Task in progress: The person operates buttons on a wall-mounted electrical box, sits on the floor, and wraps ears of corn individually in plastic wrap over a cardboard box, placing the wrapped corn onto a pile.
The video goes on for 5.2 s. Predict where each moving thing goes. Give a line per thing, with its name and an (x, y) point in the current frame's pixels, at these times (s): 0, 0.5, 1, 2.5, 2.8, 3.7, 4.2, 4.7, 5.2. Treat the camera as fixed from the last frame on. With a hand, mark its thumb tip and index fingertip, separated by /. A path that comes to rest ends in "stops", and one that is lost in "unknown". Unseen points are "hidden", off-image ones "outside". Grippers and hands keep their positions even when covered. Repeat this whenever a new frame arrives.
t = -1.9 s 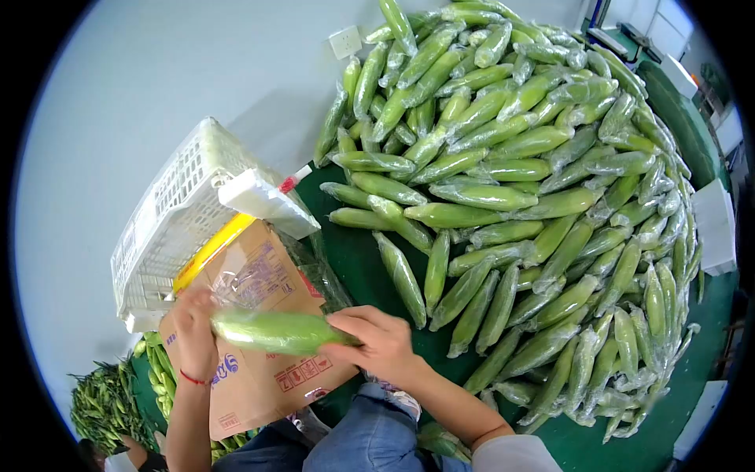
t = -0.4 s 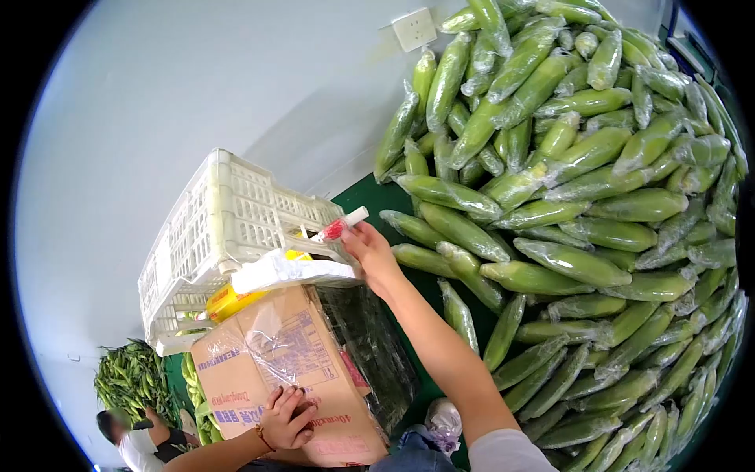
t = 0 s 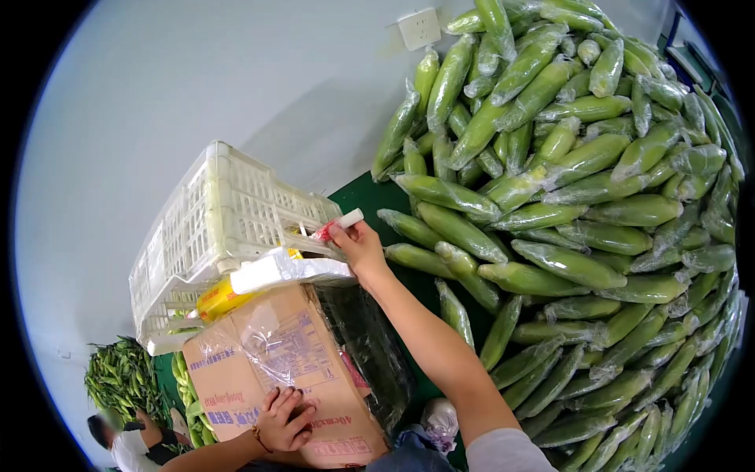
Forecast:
yellow roll of plastic wrap: (229, 294) (232, 294) (248, 276) (248, 276) (231, 284) (260, 259) stops
white rod with red band: (337, 225) (339, 224) (351, 198) stops
green ear of corn: hidden hidden hidden (166, 436) (166, 436) (232, 420) (209, 429) (256, 441) (243, 423)
left hand: (309, 434)/(310, 412) (309, 431)/(312, 410) (304, 432)/(306, 413) (191, 350)/(187, 345) (157, 391)/(156, 390) (251, 428)/(237, 432) (217, 447)/(214, 438) (251, 451)/(240, 432) (193, 389)/(197, 386)
right hand: (331, 228)/(331, 222) (330, 229)/(331, 224) (398, 267)/(396, 259) (256, 344)/(254, 337) (268, 387)/(270, 385) (350, 446)/(355, 447) (335, 450)/(339, 448) (262, 460)/(265, 451) (247, 419)/(250, 411)

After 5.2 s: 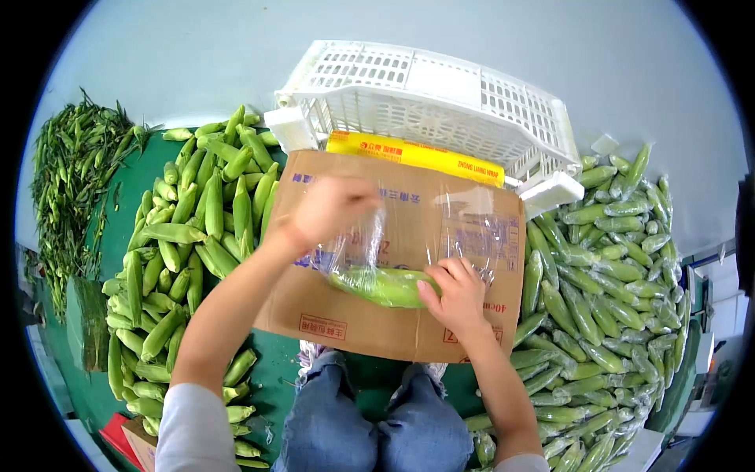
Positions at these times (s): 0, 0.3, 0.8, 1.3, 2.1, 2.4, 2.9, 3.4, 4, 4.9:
green ear of corn: (385, 287) (388, 334) (373, 244) (423, 340) (461, 307) (545, 310) hidden hidden hidden hidden
green ear of corn: (221, 260) (221, 260) (221, 260) (221, 260) (221, 260) (221, 260) (221, 260) (221, 260) (226, 261) (383, 285)
left hand: (365, 212)/(364, 212) (402, 339)/(403, 299) (385, 205)/(405, 176) (409, 292)/(427, 262) (412, 339)/(407, 286) (508, 362)/(510, 296) (348, 307)/(357, 269) (330, 177)/(330, 172) (241, 269)/(229, 276) (333, 333)/(339, 320)
right hand: (420, 283)/(431, 275) (412, 301)/(428, 307) (386, 269)/(393, 232) (444, 299)/(400, 337) (542, 277)/(520, 270) (536, 336)/(520, 295) (664, 302)/(661, 293) (497, 246)/(495, 242) (477, 353)/(478, 355) (420, 292)/(432, 279)

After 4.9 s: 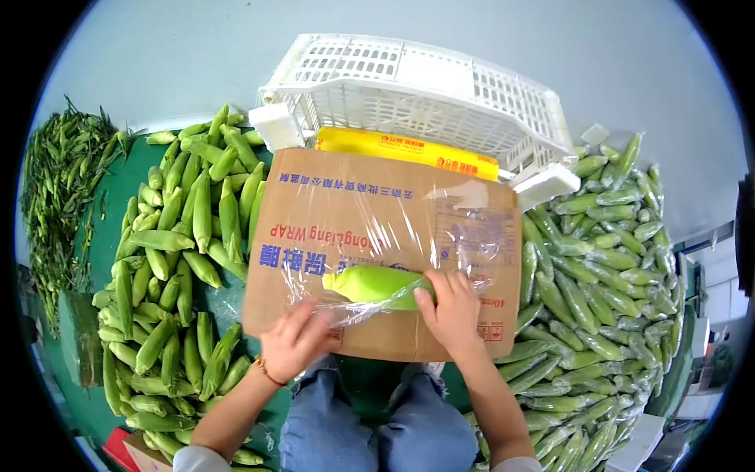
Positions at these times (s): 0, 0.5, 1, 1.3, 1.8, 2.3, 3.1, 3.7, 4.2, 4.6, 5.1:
green ear of corn: (380, 286) (401, 312) (378, 230) (403, 373) (403, 281) (533, 320) hidden hidden hidden hidden hidden
left hand: (331, 338)/(336, 324) (394, 312)/(384, 284) (388, 203)/(403, 174) (399, 215)/(415, 185) (356, 220)/(364, 224) (441, 365)/(449, 298) (337, 253)/(332, 212) (352, 189)/(351, 175) (321, 246)/(314, 213) (328, 126)/(330, 129) (262, 335)/(264, 339)
right hand: (418, 290)/(430, 277) (418, 292)/(432, 297) (390, 260)/(389, 217) (423, 390)/(418, 359) (435, 308)/(404, 314) (588, 284)/(579, 250) (521, 276)/(527, 252) (498, 260)/(497, 257) (492, 268)/(493, 267) (519, 249)/(519, 249) (503, 348)/(502, 349)

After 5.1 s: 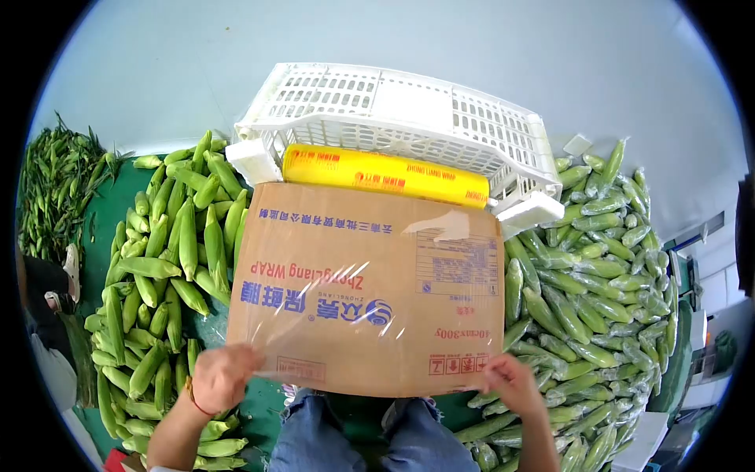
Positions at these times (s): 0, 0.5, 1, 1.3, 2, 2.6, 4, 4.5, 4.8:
green ear of corn: (215, 247) (215, 247) (215, 247) (215, 247) (212, 242) (387, 364) (360, 267) (392, 382) (384, 324)
left hand: (246, 367)/(248, 372) (219, 369)/(219, 374) (189, 419)/(181, 420) (258, 397)/(260, 392) (219, 261)/(207, 258) (333, 375)/(366, 353) (358, 236)/(364, 192) (372, 255)/(386, 215) (372, 273)/(362, 211)
right hand: (487, 372)/(486, 372) (515, 391)/(518, 388) (573, 426)/(573, 421) (450, 400)/(453, 397) (451, 402)/(452, 402) (471, 433)/(470, 422) (370, 311)/(370, 270) (417, 403)/(408, 378) (420, 312)/(361, 359)

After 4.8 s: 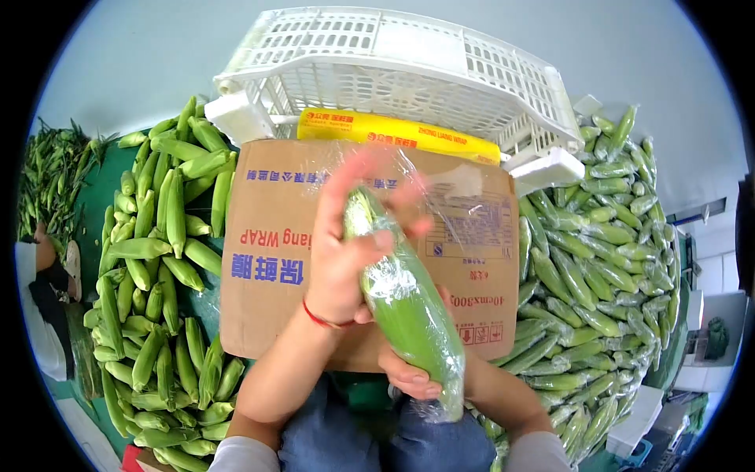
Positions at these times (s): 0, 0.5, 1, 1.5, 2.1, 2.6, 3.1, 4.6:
green ear of corn: (403, 301) (384, 307) (576, 303) hidden hidden hidden hidden hidden
green ear of corn: (176, 211) (176, 211) (176, 211) (176, 211) (176, 211) (176, 211) (170, 214) (366, 245)
left hand: (386, 236)/(371, 158) (291, 259)/(309, 257) (508, 371)/(531, 328) (343, 331)/(346, 298) (271, 174)/(268, 172) (199, 279)/(179, 266) (174, 249)/(169, 233) (374, 200)/(376, 143)
right hand: (441, 280)/(375, 341) (451, 343)/(467, 300) (596, 318)/(584, 277) (665, 273)/(662, 271) (518, 249)/(519, 244) (476, 339)/(477, 340) (484, 348)/(483, 349) (386, 297)/(389, 250)

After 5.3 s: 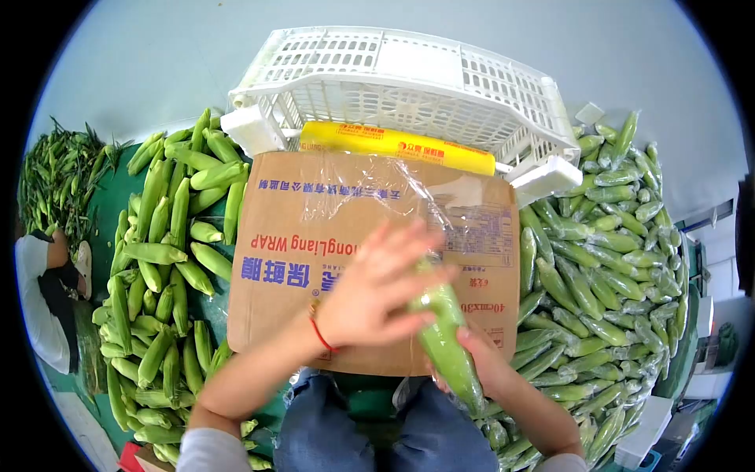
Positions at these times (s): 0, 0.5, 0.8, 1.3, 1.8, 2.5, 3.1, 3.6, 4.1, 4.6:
green ear of corn: (446, 336) (400, 290) (493, 338) (579, 288) hidden hidden hidden hidden hidden hidden
green ear of corn: (212, 262) (212, 262) (212, 262) (212, 262) (212, 262) (212, 262) (188, 289) (404, 312) (368, 284) (385, 343)
left hand: (412, 283)/(434, 241) (337, 248)/(338, 235) (381, 315)/(394, 307) (475, 368)/(511, 329) (311, 245)/(304, 205) (263, 362)/(258, 353) (202, 316)/(199, 303) (360, 329)/(387, 296) (266, 251)/(264, 246) (389, 356)/(383, 308)
right hand: (450, 339)/(421, 346) (418, 340)/(434, 289) (586, 303)/(564, 268) (582, 288)/(568, 278) (475, 265)/(481, 241) (472, 354)/(471, 353) (473, 364)/(474, 361) (478, 347)/(476, 337) (402, 286)/(420, 265) (390, 327)/(406, 307)

